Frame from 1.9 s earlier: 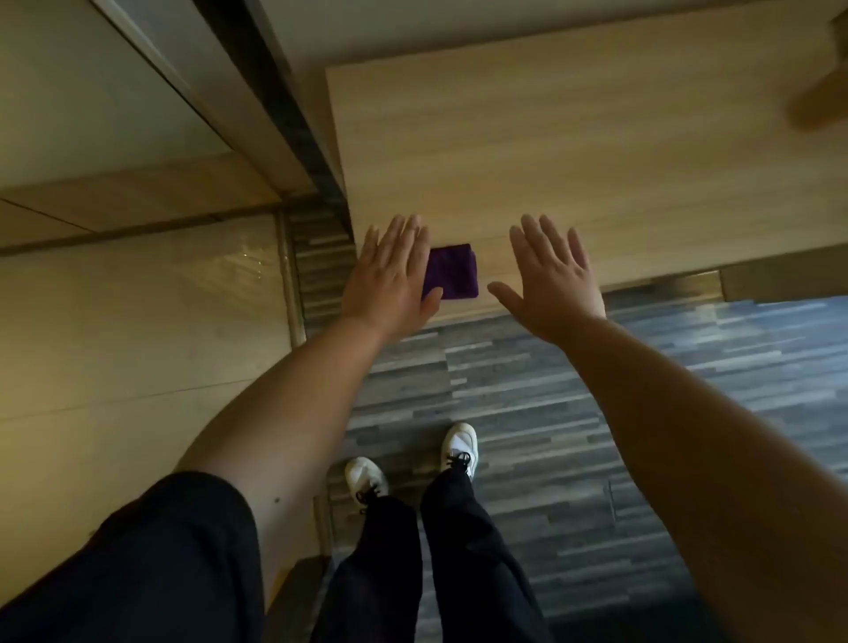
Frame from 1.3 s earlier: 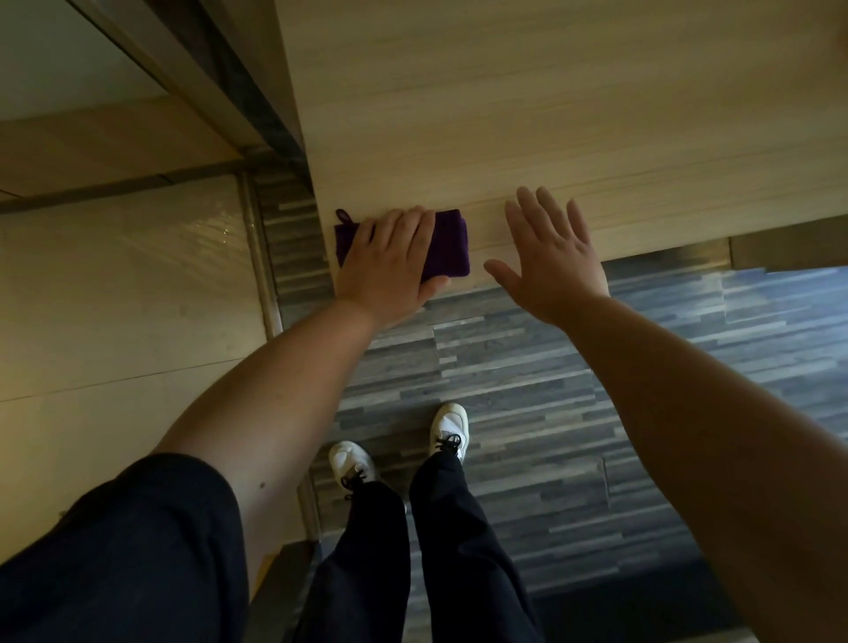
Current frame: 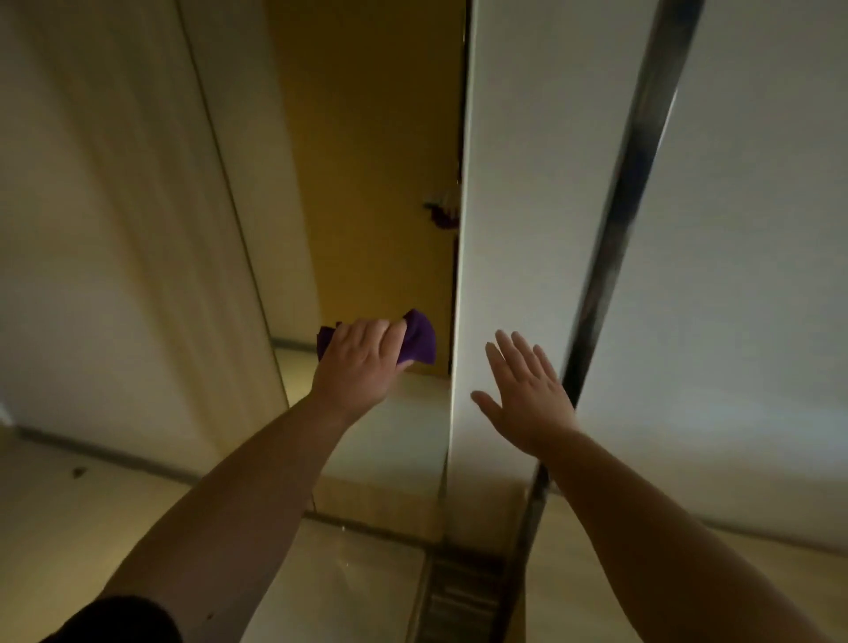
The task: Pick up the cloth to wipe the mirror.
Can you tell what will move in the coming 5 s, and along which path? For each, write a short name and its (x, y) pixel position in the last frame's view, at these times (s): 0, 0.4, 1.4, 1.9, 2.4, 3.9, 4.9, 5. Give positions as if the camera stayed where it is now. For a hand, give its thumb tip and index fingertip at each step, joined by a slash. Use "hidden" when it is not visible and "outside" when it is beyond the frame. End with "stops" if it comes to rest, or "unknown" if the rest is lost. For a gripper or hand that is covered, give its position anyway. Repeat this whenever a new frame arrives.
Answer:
purple cloth: (378, 341) (265, 198) outside outside outside outside outside outside
left hand: (408, 356)/(391, 324) (306, 214)/(283, 176) outside outside outside outside outside outside
right hand: (472, 385)/(490, 335) (386, 225)/(410, 180) outside outside outside outside outside outside

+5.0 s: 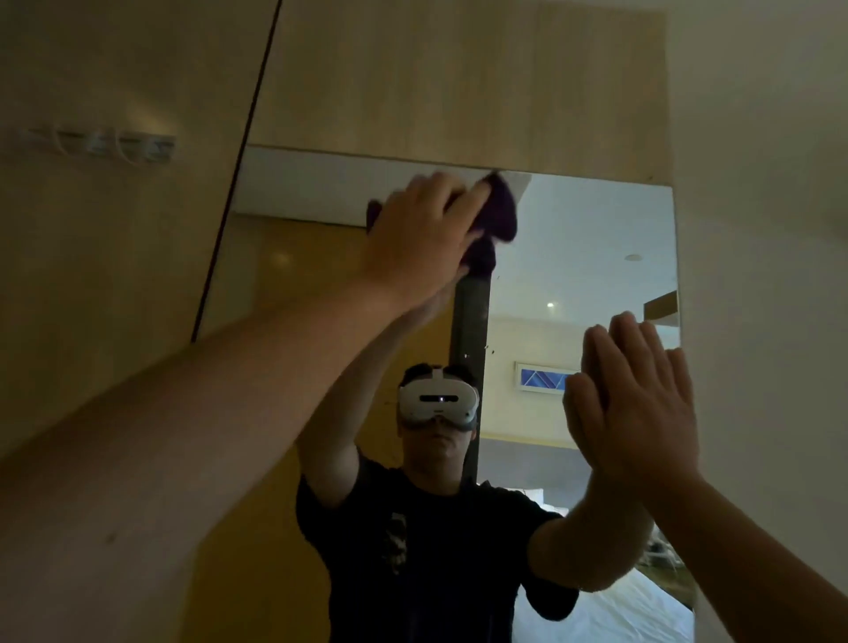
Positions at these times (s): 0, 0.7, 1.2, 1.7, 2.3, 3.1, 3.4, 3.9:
purple cloth: (445, 212) (449, 509) (491, 359) (559, 211) (525, 520) (616, 224) (615, 471) (599, 625)
left hand: (469, 240)/(468, 194) (489, 546)/(497, 473) (510, 376)/(521, 336) (602, 231)/(595, 184) (564, 561)/(573, 498) (659, 250)/(651, 201) (671, 511)/(669, 441) (620, 632)/(649, 596)
right hand: (584, 373)/(599, 332) (594, 376)/(594, 344) (631, 403)/(651, 353) (638, 404)/(644, 358) (727, 380)/(734, 342) (707, 396)/(730, 350) (718, 394)/(730, 351) (728, 434)/(732, 393)

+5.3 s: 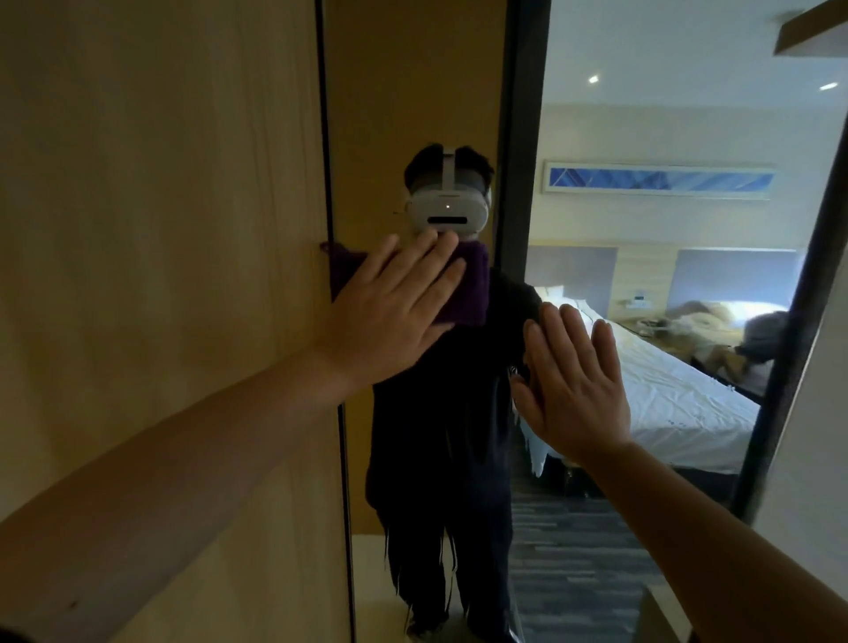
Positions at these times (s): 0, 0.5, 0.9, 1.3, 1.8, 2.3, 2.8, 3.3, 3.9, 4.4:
purple cloth: (409, 282) (396, 510) (455, 337) (533, 237) (487, 538) (597, 288) (610, 345) (586, 496) (714, 220) (640, 523)
left hand: (452, 312)/(453, 247) (412, 518)/(436, 491) (464, 342)/(479, 306) (578, 261)/(573, 200) (504, 553)/(523, 523) (615, 286)/(635, 256) (647, 368)/(661, 314) (616, 509)/(629, 481) (754, 248)/(765, 182) (667, 539)/(692, 510)
right hand: (517, 369)/(536, 315) (518, 367)/(539, 314) (662, 352)/(696, 288) (658, 350)/(693, 293) (658, 351)/(695, 295) (715, 355)/(736, 302) (709, 355)/(740, 302) (744, 360)/(769, 306) (769, 367)/(784, 314) (789, 365)/(792, 314)

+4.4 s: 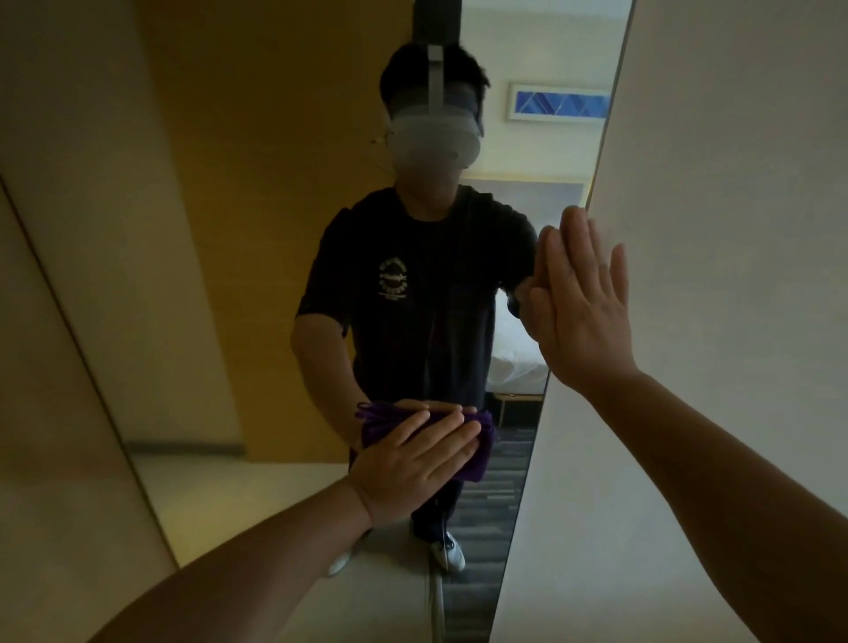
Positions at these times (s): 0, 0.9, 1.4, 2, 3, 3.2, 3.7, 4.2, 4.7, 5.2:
purple cloth: (425, 444) (515, 291) (484, 476) (226, 454) (178, 544) (186, 545) (175, 436) (245, 587) (240, 513) (299, 518)
left hand: (450, 459)/(474, 432) (550, 314)/(572, 264) (502, 493)/(525, 465) (248, 459)/(270, 425) (193, 555)/(203, 511) (202, 559)/(215, 510) (201, 453)/(208, 406) (270, 599)/(276, 575) (263, 514)/(260, 503) (330, 541)/(330, 505)
right hand: (541, 281)/(556, 224) (583, 282)/(615, 229) (583, 280)/(615, 226) (438, 424)/(463, 364) (327, 521)/(335, 485) (327, 508)/(340, 472) (330, 507)/(346, 467) (331, 512)/(343, 475) (386, 508)/(409, 476) (388, 507)/(410, 473)

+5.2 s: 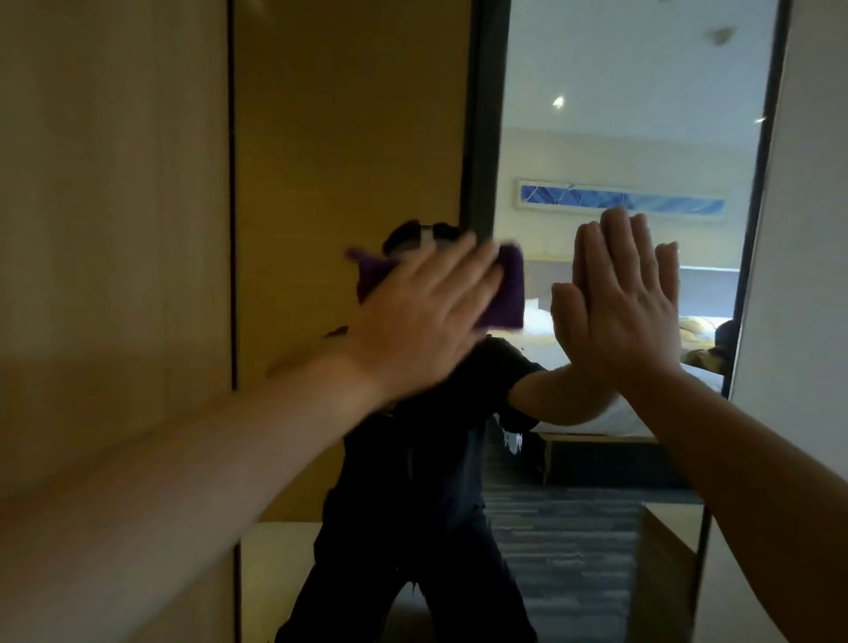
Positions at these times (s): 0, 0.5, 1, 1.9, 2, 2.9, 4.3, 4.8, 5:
purple cloth: (441, 288) (449, 462) (538, 62) (550, 411) (576, 318) (582, 478) (650, 580) (414, 638) (319, 632)
left hand: (488, 322)/(491, 260) (473, 461)/(499, 438) (591, 76)/(588, 11) (560, 410)/(580, 386) (588, 323)/(605, 292) (605, 502)/(635, 460) (677, 608)/(701, 572) (443, 642)/(460, 602) (346, 630)/(361, 589)
right hand: (566, 279)/(598, 221) (656, 289)/(689, 236) (652, 295)/(681, 244) (684, 344)/(711, 293) (683, 345)/(709, 293) (729, 339)/(737, 288) (772, 335)/(803, 294) (564, 571)/(584, 493) (456, 611)/(466, 532)

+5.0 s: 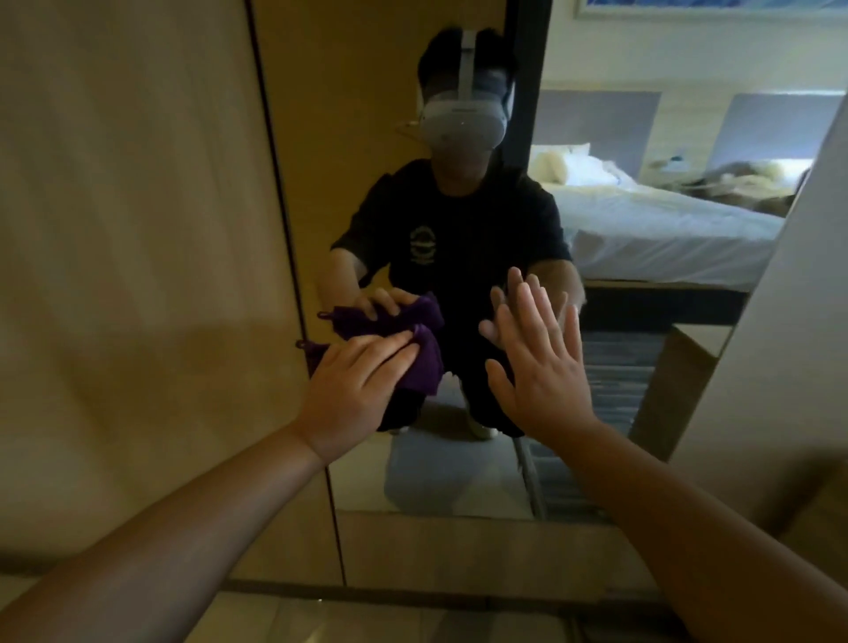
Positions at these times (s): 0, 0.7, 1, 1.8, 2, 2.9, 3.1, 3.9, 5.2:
purple cloth: (376, 365) (354, 250) (353, 369) (392, 359) (430, 251) (427, 446) (451, 320) (481, 459) (523, 455)
left hand: (399, 365)/(409, 337) (384, 270)/(392, 228) (375, 380)/(388, 355) (409, 362)/(423, 341) (445, 260)/(464, 230) (446, 450)/(466, 435) (475, 325)/(490, 309) (499, 481)/(529, 465) (541, 469)/(568, 451)
right hand: (492, 356)/(504, 297) (469, 338)/(474, 291) (470, 336)/(476, 290) (531, 332)/(540, 279) (529, 331)/(540, 280) (577, 335)/(593, 274) (607, 328)/(635, 269) (616, 324)/(638, 275) (683, 340)/(696, 297)

